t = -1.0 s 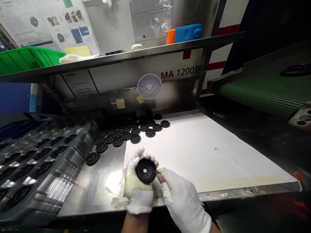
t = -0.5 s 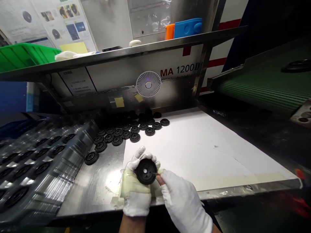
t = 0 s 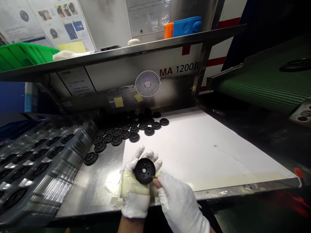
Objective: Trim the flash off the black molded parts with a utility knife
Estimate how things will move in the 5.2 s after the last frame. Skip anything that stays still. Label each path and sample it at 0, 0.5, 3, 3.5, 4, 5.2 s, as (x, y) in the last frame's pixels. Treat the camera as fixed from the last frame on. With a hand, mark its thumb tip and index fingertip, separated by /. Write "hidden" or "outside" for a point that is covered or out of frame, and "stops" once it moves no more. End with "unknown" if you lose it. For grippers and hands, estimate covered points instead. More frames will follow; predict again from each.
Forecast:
black round molded disc: (145, 171) (145, 171) (107, 147) stops
black round molded disc: hidden hidden hidden (245, 82) (161, 169) (152, 171)
slim utility knife: (156, 177) (156, 177) (288, 55) (257, 63) (165, 152) (164, 171)
right hand: (158, 180)/(158, 188) (159, 179)/(158, 186) (277, 56)/(290, 51) (252, 72)/(254, 75) (163, 162)/(162, 158) (168, 173)/(167, 180)

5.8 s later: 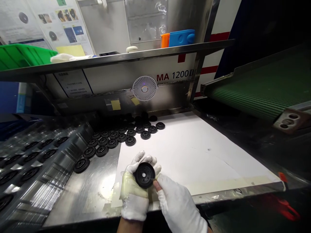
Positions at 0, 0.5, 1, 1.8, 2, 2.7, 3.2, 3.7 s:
slim utility knife: (155, 180) (152, 182) (150, 185) (155, 180) (150, 186) (154, 182) (155, 184) (156, 185)
left hand: (141, 162)/(142, 154) (138, 161)/(140, 155) (135, 162)/(135, 161) (140, 162)/(139, 158) (133, 159)/(135, 157) (137, 162)/(137, 158) stops
right hand: (158, 182)/(156, 188) (156, 184)/(153, 189) (152, 186)/(153, 193) (158, 184)/(157, 190) (154, 188)/(154, 196) (158, 188)/(156, 193) (157, 190)/(156, 195) (159, 190)/(158, 196)

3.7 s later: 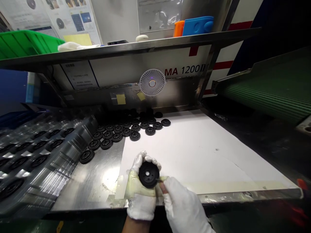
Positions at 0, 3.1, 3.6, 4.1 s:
black round molded disc: (149, 174) (164, 186) (157, 193) (157, 197)
slim utility knife: (161, 181) hidden hidden (194, 179)
left hand: (144, 157)/(143, 154) (154, 177)/(157, 163) (150, 174)/(165, 174) (151, 172)/(168, 186)

